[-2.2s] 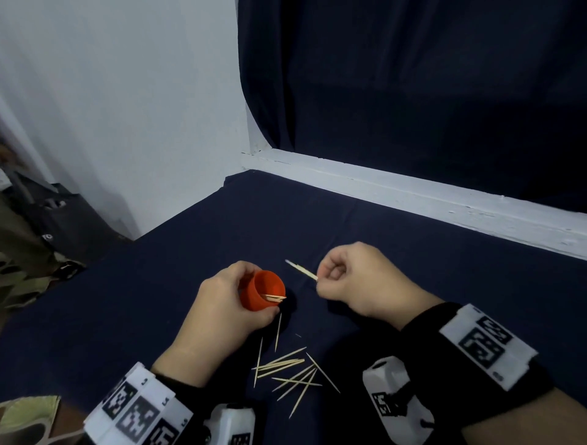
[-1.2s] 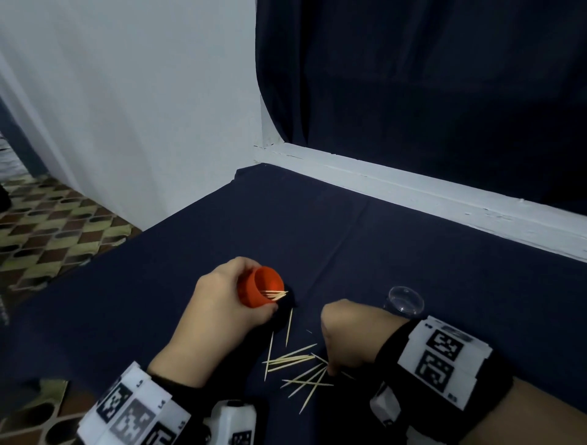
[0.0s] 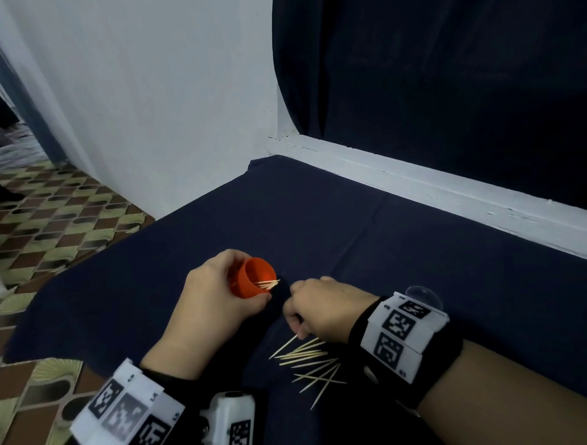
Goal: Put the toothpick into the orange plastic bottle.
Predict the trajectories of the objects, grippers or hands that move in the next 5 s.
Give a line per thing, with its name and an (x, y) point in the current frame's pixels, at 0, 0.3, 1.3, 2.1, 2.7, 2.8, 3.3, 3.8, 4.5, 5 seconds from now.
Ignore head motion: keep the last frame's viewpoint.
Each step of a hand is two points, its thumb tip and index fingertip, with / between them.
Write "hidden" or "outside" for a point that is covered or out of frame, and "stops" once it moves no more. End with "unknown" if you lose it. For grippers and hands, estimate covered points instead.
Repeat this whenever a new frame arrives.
orange plastic bottle: (253, 278) (256, 278) (263, 280) (261, 281) (310, 295) (316, 294) (311, 294) (310, 291) (298, 280) (269, 269)
large bunch of toothpicks: (309, 363) (305, 357) (305, 349) (312, 322) (332, 254) (329, 256) (314, 279) (314, 288) (311, 290) (281, 278)
left hand: (270, 301)/(259, 266) (274, 302)/(262, 268) (279, 305)/(269, 269) (279, 305)/(269, 271) (328, 319)/(313, 288) (335, 320)/(319, 287) (337, 314)/(322, 280) (334, 314)/(317, 275) (314, 304)/(307, 262) (283, 291)/(274, 251)
right hand: (300, 326)/(297, 331) (311, 383)/(291, 329) (322, 344)/(326, 350) (337, 325)/(334, 335) (329, 253)/(322, 263) (326, 257)/(320, 264) (313, 288)/(309, 273) (313, 280)/(314, 269) (317, 276)/(317, 271) (334, 270)/(328, 263)

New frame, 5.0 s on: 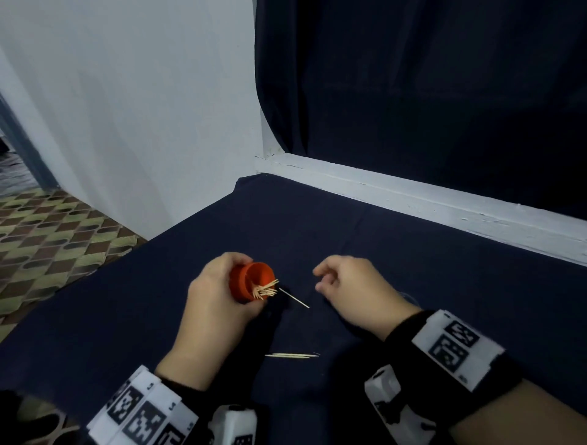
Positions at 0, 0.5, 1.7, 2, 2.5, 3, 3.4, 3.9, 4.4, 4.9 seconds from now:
orange plastic bottle: (252, 282) (253, 286) (253, 287) (254, 288) (255, 289) (256, 289) (259, 291) (267, 294) stops
large bunch of toothpicks: (265, 290) (264, 294) (266, 295) (267, 296) (268, 297) (269, 297) (272, 300) (281, 301) stops
few toothpicks: (293, 355) (293, 355) (293, 355) (287, 347) (294, 339) (305, 306) (290, 284) hidden hidden hidden
single toothpick: (293, 298) (289, 304) (289, 336) (288, 344) hidden hidden hidden hidden hidden hidden
single toothpick: hidden hidden hidden hidden hidden hidden (349, 320) (349, 320) (318, 301) (281, 279)
left hand: (267, 303)/(256, 265) (265, 307)/(256, 271) (267, 308)/(256, 270) (266, 310)/(257, 274) (269, 311)/(260, 274) (271, 312)/(263, 277) (274, 314)/(265, 278) (283, 320)/(273, 283) stops
right hand: (316, 280)/(310, 273) (318, 294)/(309, 299) (305, 373)/(302, 334) (307, 350)/(306, 341) (316, 339)/(319, 340) (325, 307)/(321, 312) (307, 281)/(303, 290) (336, 298)/(343, 298) (344, 307)/(333, 317) (295, 267)/(279, 268)

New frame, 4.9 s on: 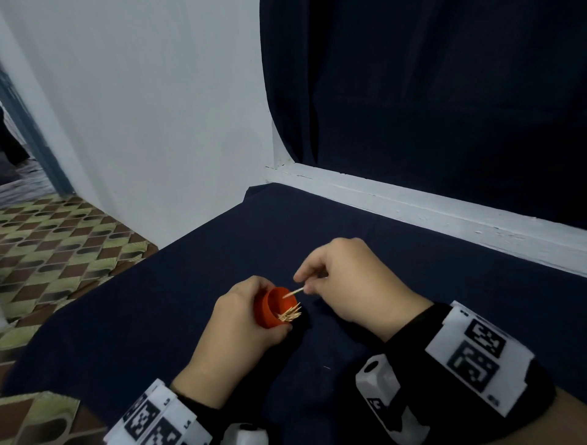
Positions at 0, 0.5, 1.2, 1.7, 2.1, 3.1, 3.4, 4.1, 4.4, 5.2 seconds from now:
orange plastic bottle: (276, 306) (272, 304) (290, 297) (294, 297) (297, 296) (321, 295) (336, 291) (396, 288) (464, 318) (525, 351)
clear plastic cap: (416, 322) (416, 322) (416, 322) (416, 322) (416, 322) (416, 322) (416, 322) (479, 358) outside outside
large bunch of toothpicks: (290, 314) (286, 313) (300, 305) (306, 310) (313, 309) (336, 312) (351, 308) (413, 303) (484, 340) (547, 378)
left hand: (293, 330)/(281, 293) (290, 328)/(280, 286) (304, 320)/(300, 281) (308, 323)/(305, 282) (309, 322)/(308, 280) (331, 323)/(330, 280) (344, 320)/(347, 277) (404, 318)/(408, 278) (473, 356)/(483, 305) (513, 386)/(550, 333)
right hand: (307, 280)/(290, 280) (287, 295)/(287, 281) (307, 300)/(294, 296) (322, 295)/(302, 299) (320, 288)/(311, 282) (366, 285)/(363, 281) (399, 337)/(404, 284) (456, 350)/(458, 327) (564, 404)/(576, 363) (544, 440)/outside

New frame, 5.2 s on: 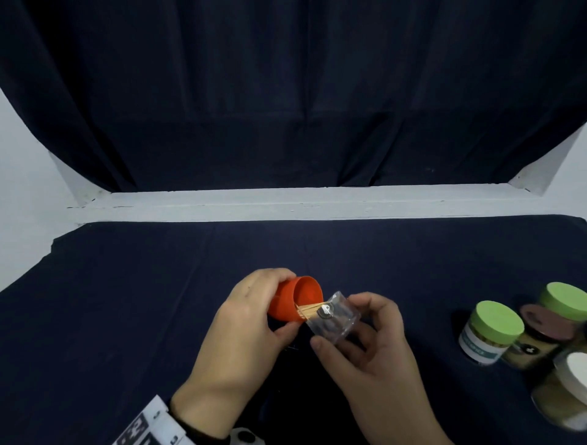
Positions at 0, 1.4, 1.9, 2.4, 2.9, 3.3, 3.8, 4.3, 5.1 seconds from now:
orange plastic bottle: (295, 299) (314, 319) (319, 315) (320, 302) (311, 310) (251, 276) (259, 288) stops
clear plastic cap: (333, 317) (337, 306) (343, 303) (331, 284) (317, 289) (251, 261) (257, 273) stops
large bunch of toothpicks: (311, 311) hidden (349, 317) (340, 294) (328, 298) (259, 265) (260, 280) hidden hidden
green-lidded jar with white label: (490, 333) (490, 333) (490, 333) (490, 333) (480, 341) (349, 283) (294, 281) stops
brown-lidded jar: (537, 337) (537, 337) (537, 337) (537, 337) (537, 337) (537, 337) (537, 337) (537, 337) (564, 344)
white-lidded jar: (564, 390) (564, 390) (564, 390) hidden hidden hidden hidden hidden outside
left hand: (299, 328)/(301, 280) (326, 348)/(325, 294) (330, 341)/(328, 284) (339, 324)/(327, 278) (334, 327)/(316, 283) (266, 294)/(251, 259) (265, 300)/(253, 270) (269, 269)/(251, 214) (539, 360)/(576, 318)
right hand: (311, 358)/(342, 309) (324, 332)/(336, 286) (329, 334)/(340, 281) (419, 281)/(433, 242) (481, 322)/(463, 307) (352, 299)/(347, 267) (292, 292)/(295, 262) (312, 266)/(329, 219) (585, 403)/outside

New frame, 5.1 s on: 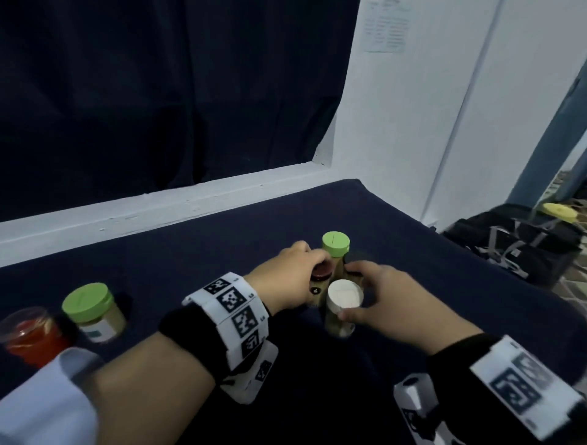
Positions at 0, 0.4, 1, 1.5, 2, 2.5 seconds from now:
brown-lidded jar: (320, 280) (315, 281) (164, 280) (158, 284) (152, 287) (152, 287)
white-lidded jar: (343, 307) (335, 306) (198, 279) (186, 279) (191, 271) (191, 271)
left hand: (316, 297)/(334, 256) (319, 287)/(324, 260) (164, 287)/(164, 258) (150, 288)/(158, 255) (305, 248)/(307, 209) (339, 257)/(344, 234)
right hand: (335, 317)/(337, 268) (326, 313)/(332, 289) (202, 289)/(191, 253) (185, 299)/(184, 246) (333, 255)/(355, 225) (345, 278)/(359, 266)

